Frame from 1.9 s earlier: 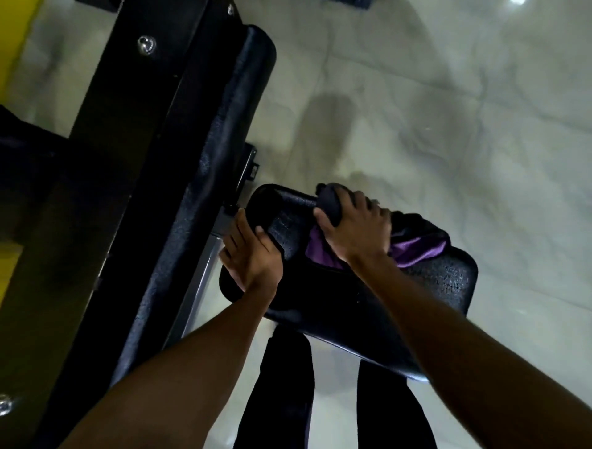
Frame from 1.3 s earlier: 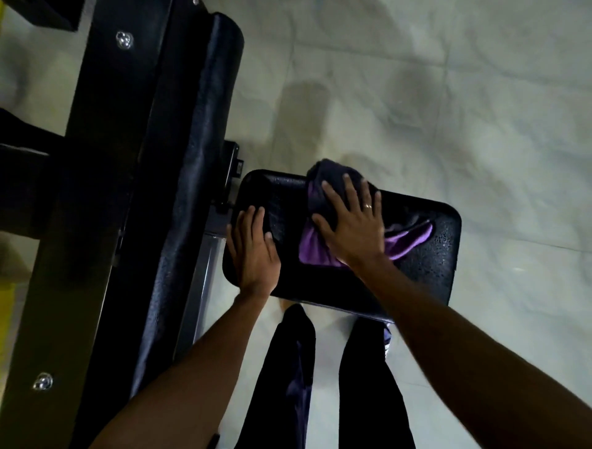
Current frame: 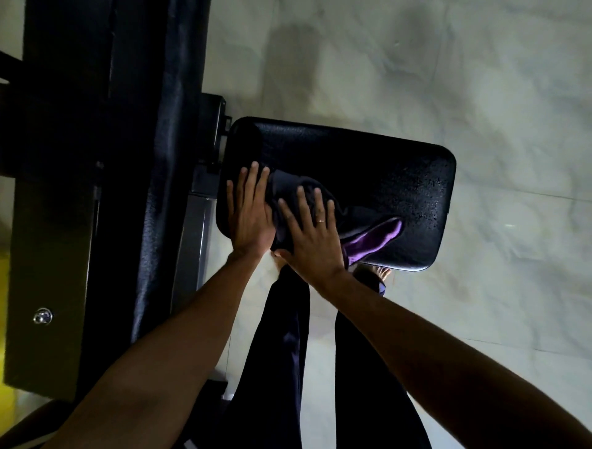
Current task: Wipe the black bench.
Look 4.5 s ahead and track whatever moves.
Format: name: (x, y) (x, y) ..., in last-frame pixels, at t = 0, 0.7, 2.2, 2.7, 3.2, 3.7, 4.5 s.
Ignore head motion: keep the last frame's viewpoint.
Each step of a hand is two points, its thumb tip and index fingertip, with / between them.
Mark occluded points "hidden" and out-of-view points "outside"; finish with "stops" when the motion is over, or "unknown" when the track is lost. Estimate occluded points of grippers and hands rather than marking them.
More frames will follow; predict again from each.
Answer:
dark grey and purple cloth: (324, 220) (327, 223) (413, 167) (426, 172) (434, 173) (421, 219) (437, 220)
left hand: (270, 201)/(259, 169) (265, 195)/(260, 169) (335, 156)/(328, 125) (335, 155)/(328, 125) (347, 161)/(347, 133) (357, 175)/(366, 148) (369, 204)/(385, 180)
right hand: (277, 250)/(285, 201) (303, 251)/(306, 209) (365, 163)/(380, 124) (417, 145)/(437, 139) (427, 162)/(456, 146) (393, 234)/(425, 195) (418, 211)/(457, 214)

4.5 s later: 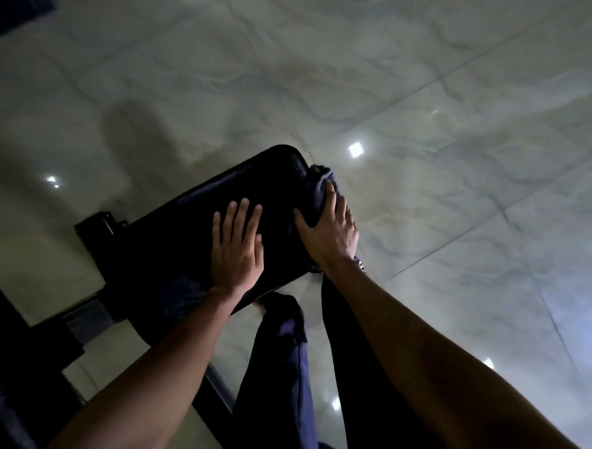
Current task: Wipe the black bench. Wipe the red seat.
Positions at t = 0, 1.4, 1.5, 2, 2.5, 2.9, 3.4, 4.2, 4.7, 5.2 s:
dark grey and purple cloth: (317, 204) (297, 274) (311, 264) (416, 185) (535, 60) outside outside outside hidden hidden
left hand: (255, 233)/(252, 206) (234, 257)/(238, 233) (235, 257)/(239, 232) (336, 197)/(330, 180) (462, 28)/(432, 40) outside outside outside unknown
right hand: (296, 210)/(331, 185) (271, 268)/(318, 272) (281, 266)/(328, 262) (402, 201)/(424, 144) (523, 79)/(538, 0) outside outside outside unknown

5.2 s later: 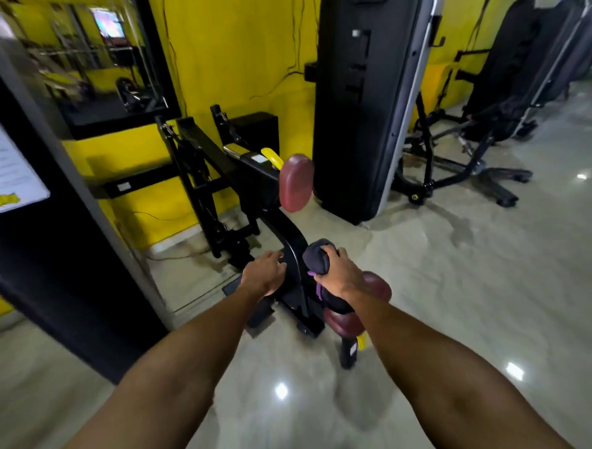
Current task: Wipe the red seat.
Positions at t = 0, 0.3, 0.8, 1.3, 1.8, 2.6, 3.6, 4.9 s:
dark grey and purple cloth: (324, 270) (314, 217) (302, 166) (302, 171) (304, 157) hidden (307, 176) (298, 190)
left hand: (283, 259)/(279, 252) (281, 218)/(279, 213) (282, 169)/(281, 161) (295, 154)/(297, 151) (293, 156)/(300, 154) (302, 156)/(309, 157) stops
right hand: (310, 272)/(322, 247) (304, 215)/(313, 194) (290, 160)/(306, 149) (307, 149)/(305, 154) (301, 151)/(307, 152) unknown

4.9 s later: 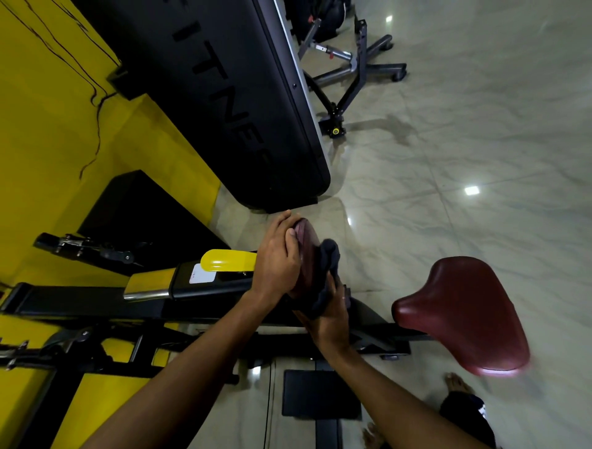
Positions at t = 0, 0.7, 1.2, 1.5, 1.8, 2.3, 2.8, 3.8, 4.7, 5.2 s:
dark grey and purple cloth: (323, 276) (331, 284) (340, 274) (328, 260) (330, 249) (325, 257) (323, 254) (433, 277) (432, 303) (454, 288)
left hand: (288, 228)/(296, 217) (287, 229)/(297, 216) (287, 227)/(296, 215) (288, 228)/(297, 215) (288, 227)/(296, 215) (288, 228)/(297, 216) (291, 226)/(297, 217) (378, 263)/(368, 258) (398, 306)/(393, 300) (407, 294)/(407, 298)
right hand: (291, 309)/(319, 266) (319, 304)/(331, 280) (317, 250)/(327, 236) (325, 254)/(322, 248) (323, 227)/(312, 219) (331, 235)/(323, 233) (326, 239)/(321, 234) (417, 256)/(409, 254) (397, 298)/(401, 292) (419, 294)/(417, 288)

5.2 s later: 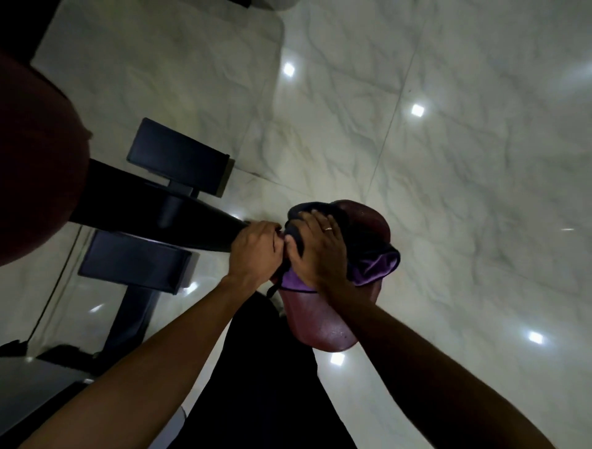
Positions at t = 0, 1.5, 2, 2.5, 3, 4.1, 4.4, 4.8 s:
dark grey and purple cloth: (338, 250) (361, 232) (365, 236) (370, 253) (375, 269) (332, 293) (344, 308) (325, 315)
left hand: (275, 234)/(274, 234) (298, 226)/(290, 243) (332, 223)/(321, 209) (348, 217)/(329, 199) (344, 217)/(328, 200) (328, 229)/(323, 210) (309, 236)/(307, 224) (303, 240)/(305, 226)
right hand: (291, 238)/(296, 226) (342, 200)/(355, 194) (362, 221)/(379, 208) (367, 239)/(392, 231) (373, 245)/(395, 246) (308, 264)/(336, 256) (331, 271)/(363, 274) (287, 304)/(324, 292)

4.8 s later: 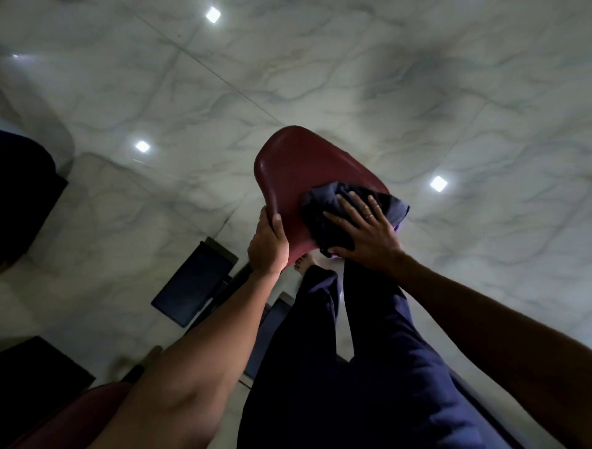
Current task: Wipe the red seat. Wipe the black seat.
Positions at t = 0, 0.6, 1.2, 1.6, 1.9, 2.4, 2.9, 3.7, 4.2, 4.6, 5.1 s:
dark grey and purple cloth: (350, 215) (349, 222) (359, 221) (367, 206) (373, 204) (353, 174) (374, 211) (386, 198) (435, 103) outside outside
left hand: (275, 215)/(266, 207) (275, 214)/(267, 205) (286, 219)/(284, 196) (315, 202)/(311, 177) (317, 175)/(310, 149) (322, 173)/(304, 147) (316, 168)/(306, 144) (320, 172)/(308, 149) (362, 111)/(343, 113) (340, 18)/(316, 31) outside
right hand: (329, 245)/(329, 209) (345, 232)/(331, 214) (333, 243)/(356, 208) (344, 210)/(367, 186) (352, 195)/(379, 184) (317, 137)/(326, 136) (380, 178)/(389, 183) (371, 173)/(382, 158) (417, 97)/(407, 67) outside outside

